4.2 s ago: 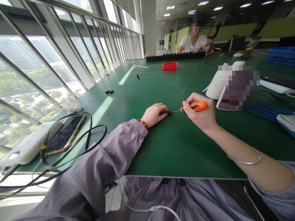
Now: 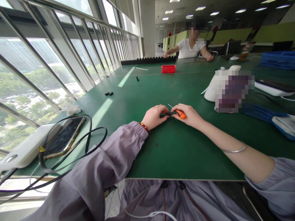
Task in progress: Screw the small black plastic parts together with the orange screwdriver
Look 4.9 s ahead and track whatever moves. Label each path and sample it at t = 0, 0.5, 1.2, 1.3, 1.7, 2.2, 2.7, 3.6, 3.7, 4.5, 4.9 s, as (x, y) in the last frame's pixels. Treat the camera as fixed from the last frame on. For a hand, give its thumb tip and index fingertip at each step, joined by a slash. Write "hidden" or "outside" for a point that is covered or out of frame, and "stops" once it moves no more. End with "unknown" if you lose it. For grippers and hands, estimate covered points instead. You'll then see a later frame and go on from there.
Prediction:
orange screwdriver: (178, 113) (178, 114) (178, 114) (179, 114) (178, 114) (178, 114) (195, 108) (185, 115) (185, 115) (184, 111) (181, 110)
right hand: (173, 116)/(172, 114) (173, 117)/(171, 115) (173, 117)/(172, 115) (173, 117)/(172, 115) (172, 117)/(171, 115) (172, 116)/(171, 115) (184, 105)/(188, 110) (175, 113)/(179, 116) (175, 114)/(179, 117) (175, 114)/(180, 101) (175, 114)/(177, 106)

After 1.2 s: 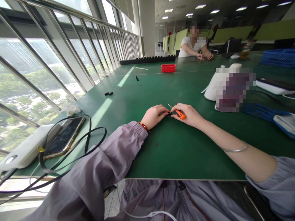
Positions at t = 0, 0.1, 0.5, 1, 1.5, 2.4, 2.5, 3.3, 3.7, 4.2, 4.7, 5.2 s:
orange screwdriver: (178, 113) (178, 113) (177, 114) (177, 113) (194, 107) (184, 114) (185, 114) (183, 111) (181, 109) (182, 111) (183, 112) (183, 116)
small black plastic part: (170, 114) (169, 114) (169, 114) (167, 114) (163, 113) stops
left hand: (168, 113)/(169, 114) (168, 113)/(169, 114) (168, 116)/(168, 115) (168, 117)/(168, 116) (164, 114)/(163, 115) stops
right hand: (173, 116)/(172, 114) (173, 116)/(172, 114) (171, 117)/(171, 115) (172, 115)/(171, 115) (183, 105)/(188, 110) (175, 113)/(178, 116) (174, 113)/(178, 116) (174, 113)/(179, 100) (174, 113)/(176, 105) (175, 114)/(177, 101) stops

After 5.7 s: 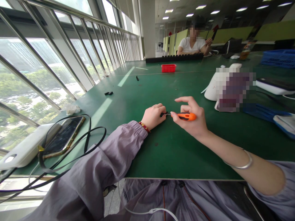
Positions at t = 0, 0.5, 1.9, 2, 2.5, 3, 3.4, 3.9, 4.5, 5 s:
orange screwdriver: (183, 116) (184, 115) (177, 112) (177, 112) (177, 111) (178, 111) (180, 108) (178, 110) stops
small black plastic part: (163, 114) (163, 114) (166, 114) (166, 113) (166, 113) (166, 112) (166, 112) (166, 116) (147, 102) (114, 99)
left hand: (165, 115)/(164, 116) (165, 115)/(164, 115) (167, 115)/(167, 115) (167, 115)/(167, 114) (166, 115)/(166, 115) (166, 114)/(165, 114) (165, 113)/(165, 113) (166, 119)/(166, 118) (147, 105)/(147, 105) (115, 100)/(112, 100)
right hand: (172, 113)/(175, 104) (173, 113)/(174, 109) (171, 115)/(169, 114) (171, 115)/(170, 114) (171, 115)/(169, 113) (171, 114)/(169, 113) (173, 113)/(171, 109) (173, 113)/(170, 111) (172, 114)/(170, 112) (172, 115)/(170, 113)

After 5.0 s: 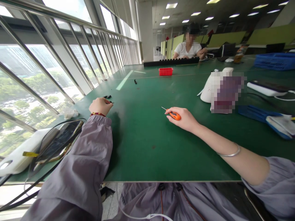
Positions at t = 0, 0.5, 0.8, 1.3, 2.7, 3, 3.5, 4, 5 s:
orange screwdriver: (173, 114) (173, 115) (173, 115) (173, 115) (172, 116) (173, 116) (172, 116) (186, 100) (188, 100)
small black plastic part: (112, 103) (103, 112) (103, 112) (103, 112) (103, 112) (103, 112) (109, 111) (166, 119) (168, 119)
left hand: (113, 104)/(110, 104) (105, 109)/(102, 108) (103, 110)/(100, 111) (103, 110)/(100, 111) (105, 112)/(101, 111) (106, 112)/(101, 111) (109, 111)/(107, 111) (164, 119)/(164, 119) (165, 121)/(168, 120)
right hand: (168, 118)/(166, 116) (168, 118)/(166, 116) (168, 118)/(166, 117) (168, 119)/(166, 117) (168, 120)/(165, 117) (168, 119)/(165, 117) (168, 120)/(165, 117) (179, 102)/(182, 102) (180, 100)/(187, 102)

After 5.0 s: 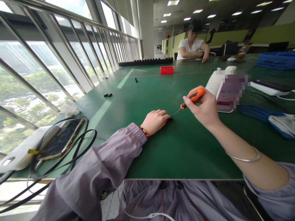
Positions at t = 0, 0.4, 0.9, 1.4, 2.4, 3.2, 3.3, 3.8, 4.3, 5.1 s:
orange screwdriver: (191, 98) (191, 99) (180, 92) (176, 90) (180, 93) stops
right hand: (183, 98)/(189, 100) (184, 99)/(189, 100) (176, 78)/(181, 88) (166, 81)/(174, 87) (175, 86)/(182, 91) (171, 86)/(177, 93) (173, 87)/(177, 93) (174, 92)/(174, 91) (174, 92)/(176, 92) (173, 93)/(178, 92)

